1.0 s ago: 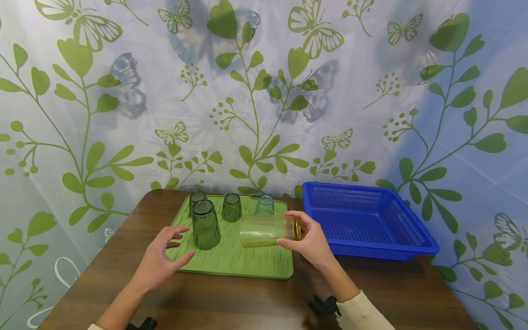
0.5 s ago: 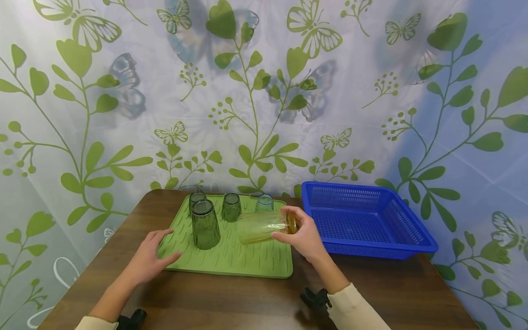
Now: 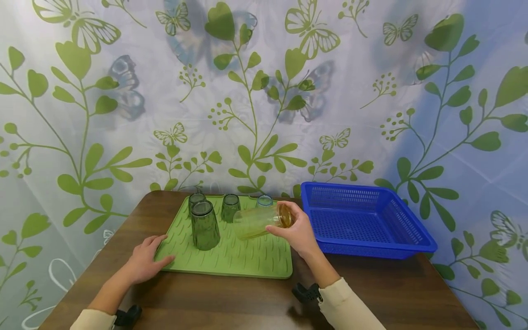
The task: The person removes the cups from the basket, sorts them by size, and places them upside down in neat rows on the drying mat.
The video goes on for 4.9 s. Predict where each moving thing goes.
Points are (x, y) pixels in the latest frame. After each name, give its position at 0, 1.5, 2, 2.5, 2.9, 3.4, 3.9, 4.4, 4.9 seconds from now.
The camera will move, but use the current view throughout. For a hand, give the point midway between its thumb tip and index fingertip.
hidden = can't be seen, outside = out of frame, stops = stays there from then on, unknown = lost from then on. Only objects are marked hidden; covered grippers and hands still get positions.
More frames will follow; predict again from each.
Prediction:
tall yellow glass: (262, 221) (253, 216) (253, 221) (254, 225) stops
right hand: (275, 215) (260, 205) (258, 208) (256, 211) (254, 215) (255, 215) (256, 216) (257, 216) (261, 218)

